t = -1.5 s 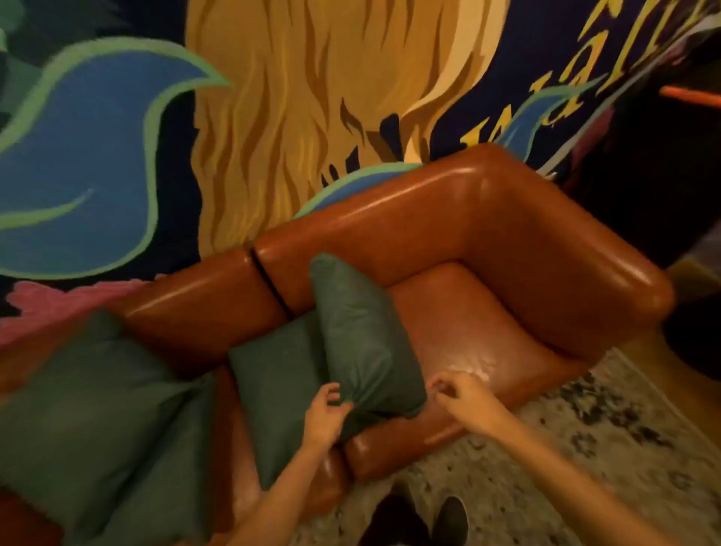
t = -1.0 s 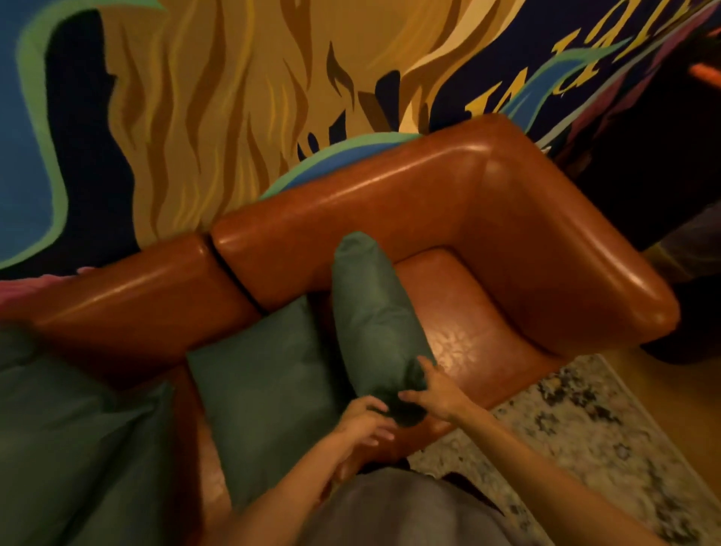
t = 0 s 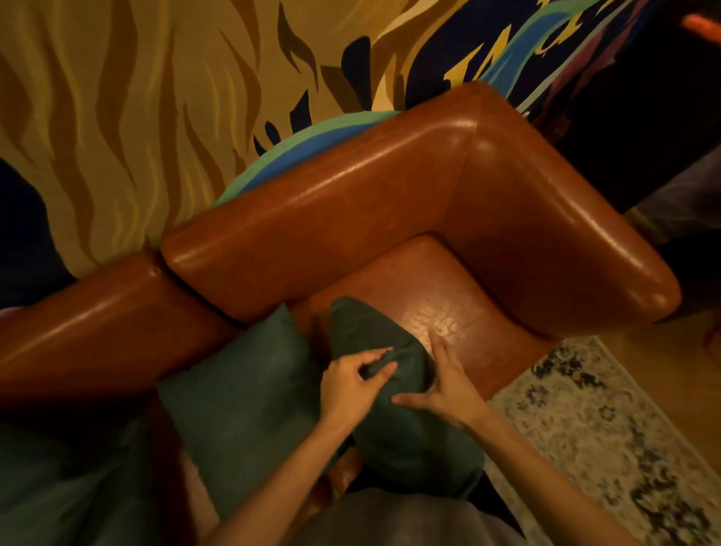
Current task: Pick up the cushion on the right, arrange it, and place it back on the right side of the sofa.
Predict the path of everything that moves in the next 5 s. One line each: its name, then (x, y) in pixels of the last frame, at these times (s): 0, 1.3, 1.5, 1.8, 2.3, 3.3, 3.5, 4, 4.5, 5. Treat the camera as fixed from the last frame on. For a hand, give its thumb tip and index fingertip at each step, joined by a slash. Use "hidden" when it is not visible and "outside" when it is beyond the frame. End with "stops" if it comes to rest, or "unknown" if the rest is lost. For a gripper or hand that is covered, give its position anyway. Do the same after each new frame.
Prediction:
dark green square cushion: (403, 405) (475, 353) (502, 348) (519, 354) (518, 297) (510, 282) (513, 278) (516, 292) (520, 291) (526, 296)
left hand: (398, 368)/(390, 355) (419, 280)/(414, 291) (446, 291)/(449, 286) (506, 356)/(523, 297) (517, 253)/(547, 232) (516, 251)/(479, 253) (502, 270)/(507, 232) (509, 253)/(542, 221) (508, 252)/(535, 217) (507, 263)/(550, 225)
right hand: (391, 400)/(430, 331) (555, 387)/(567, 377) (578, 373)/(585, 358) (581, 373)/(591, 347) (597, 317)/(607, 299) (559, 306)/(594, 267) (531, 297)/(575, 251) (571, 333)/(605, 293) (578, 327)/(600, 307) (579, 340)/(605, 311)

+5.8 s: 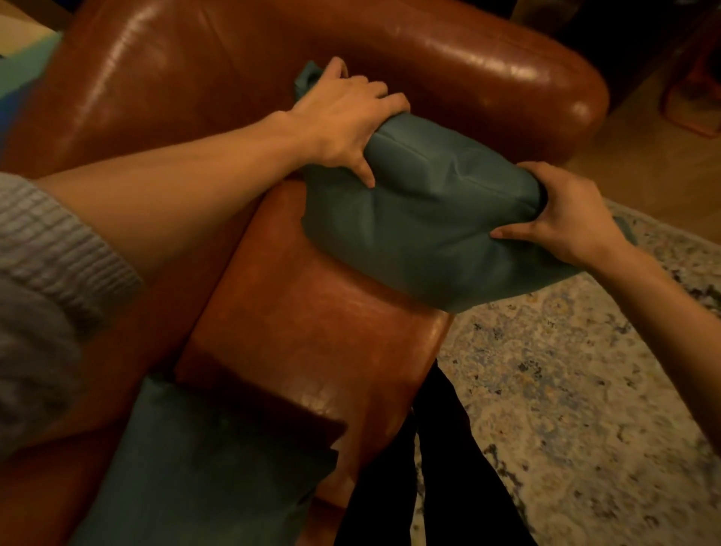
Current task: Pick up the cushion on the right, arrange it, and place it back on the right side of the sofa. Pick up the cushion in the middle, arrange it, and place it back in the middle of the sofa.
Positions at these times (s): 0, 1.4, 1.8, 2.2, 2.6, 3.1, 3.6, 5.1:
dark green square cushion: (434, 212) (363, 223) stops
dark green square cushion: (208, 471) (208, 471) (219, 481) (209, 490) (242, 473) (207, 417) (212, 380) (127, 319)
left hand: (372, 188)/(397, 108) (170, 480)/(172, 469) outside outside outside outside outside outside
right hand: (486, 237)/(505, 171) (324, 415)/(314, 419) (256, 471)/(278, 455) (249, 497)/(267, 468) (231, 453)/(231, 431) (186, 373)/(156, 356) (162, 322)/(150, 338) (148, 369)/(97, 281)

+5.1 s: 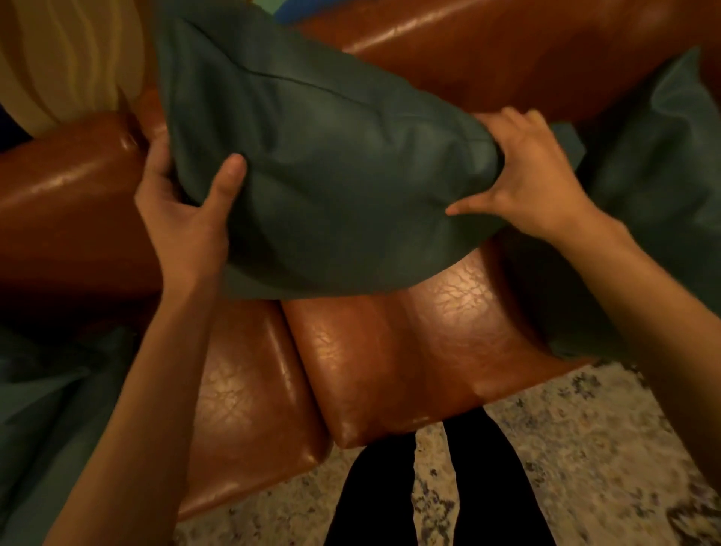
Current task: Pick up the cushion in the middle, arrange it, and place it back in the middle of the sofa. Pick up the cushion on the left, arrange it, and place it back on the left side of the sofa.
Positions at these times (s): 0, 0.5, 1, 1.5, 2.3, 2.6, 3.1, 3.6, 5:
dark green square cushion: (344, 169) (380, 214) (404, 184) (412, 193) stops
dark green square cushion: (28, 400) (28, 400) (28, 400) (28, 400) (28, 400) (28, 400) outside outside outside
left hand: (233, 153)/(207, 137) (301, 246)/(267, 220) (335, 199)/(290, 182) (283, 331)/(279, 306) outside outside outside outside outside
right hand: (443, 219)/(463, 125) (431, 207)/(418, 134) (450, 170)/(439, 97) (389, 300)/(379, 276) outside outside outside outside outside

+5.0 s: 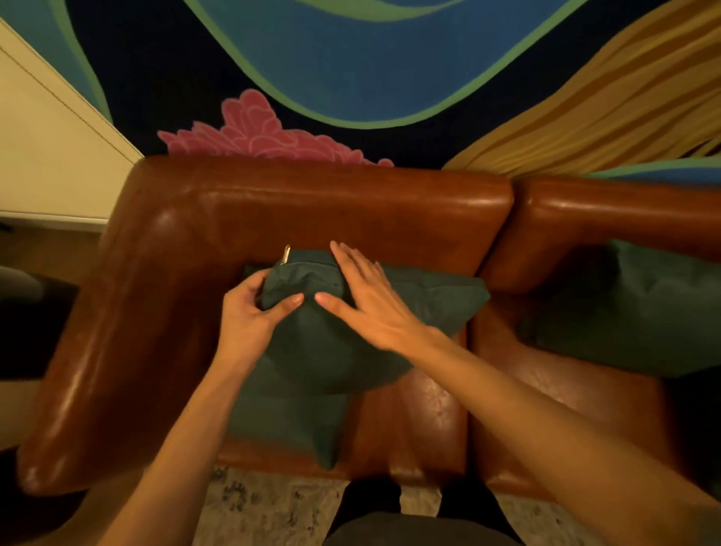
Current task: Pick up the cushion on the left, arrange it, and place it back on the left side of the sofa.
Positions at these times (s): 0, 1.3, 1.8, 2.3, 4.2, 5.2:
dark green square cushion: (355, 324) (445, 324) (453, 321) (481, 311) (433, 296) (433, 296)
dark green square cushion: (287, 411) (287, 411) (287, 411) (287, 411) (296, 347) (307, 388)
left hand: (304, 296)/(295, 270) (361, 286)/(361, 288) (391, 277)/(395, 285) (374, 277)/(379, 274) (232, 356)/(212, 365) (241, 408)/(252, 412)
right hand: (318, 298)/(333, 244) (555, 271)/(549, 272) (530, 279)/(542, 254) (483, 294)/(485, 253) (419, 356)/(421, 357) (355, 342)/(362, 344)

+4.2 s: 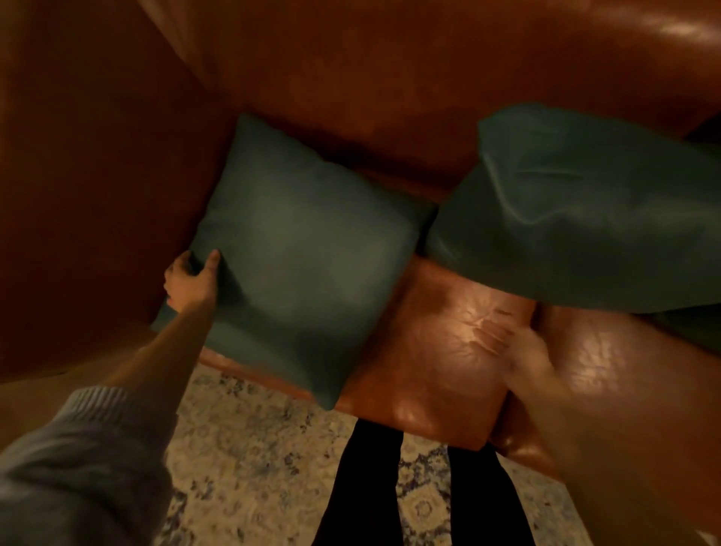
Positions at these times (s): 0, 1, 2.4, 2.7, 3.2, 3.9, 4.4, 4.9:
dark green square cushion: (304, 257) (317, 324) (217, 257) (183, 241) (92, 236) (50, 232) (27, 232) outside
left hand: (213, 249)/(189, 255) (219, 323)/(237, 327) (99, 305)/(119, 292) (62, 271)/(79, 264) outside outside (9, 221)/outside (11, 246)/outside
right hand: (487, 307)/(490, 308) (394, 266)/(401, 268) (383, 180)/(366, 181) (362, 148)/(351, 112) (170, 65)/(190, 49) (57, 20)/(102, 43) outside/(48, 20) outside/(51, 29)

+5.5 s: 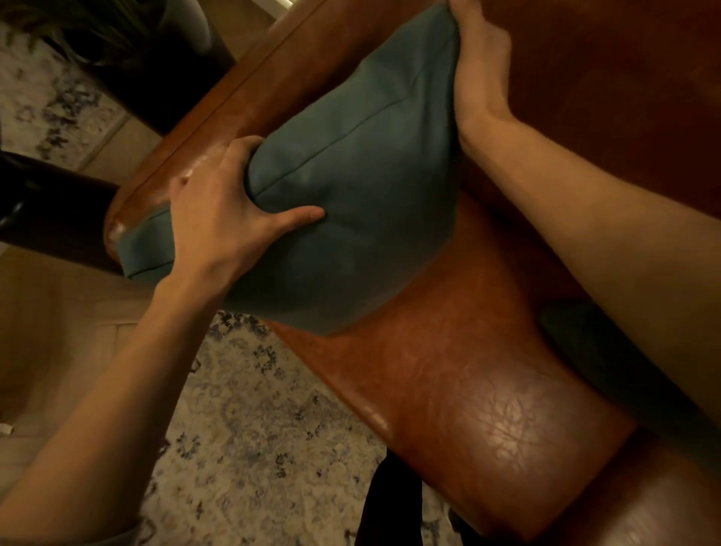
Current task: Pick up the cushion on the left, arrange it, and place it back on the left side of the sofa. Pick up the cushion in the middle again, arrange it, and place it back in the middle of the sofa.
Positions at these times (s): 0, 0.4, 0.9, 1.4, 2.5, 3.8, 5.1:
dark green square cushion: (631, 377) (631, 377) (631, 377) (631, 377) (631, 377) (631, 377) outside
dark green square cushion: (332, 197) (339, 193) (319, 190) (317, 188) (313, 218) (359, 223) (588, 331)
left hand: (327, 203)/(271, 139) (347, 192)/(286, 105) (343, 166)/(288, 100) (314, 163)/(264, 116) (252, 242)/(202, 176) (339, 190)/(286, 121) outside
right hand: (453, 15)/(438, 58) (457, 63)/(441, 66) (326, 88)/(329, 69) (319, 66)/(361, 58) (335, 51)/(358, 26) (431, 92)/(421, 101) outside

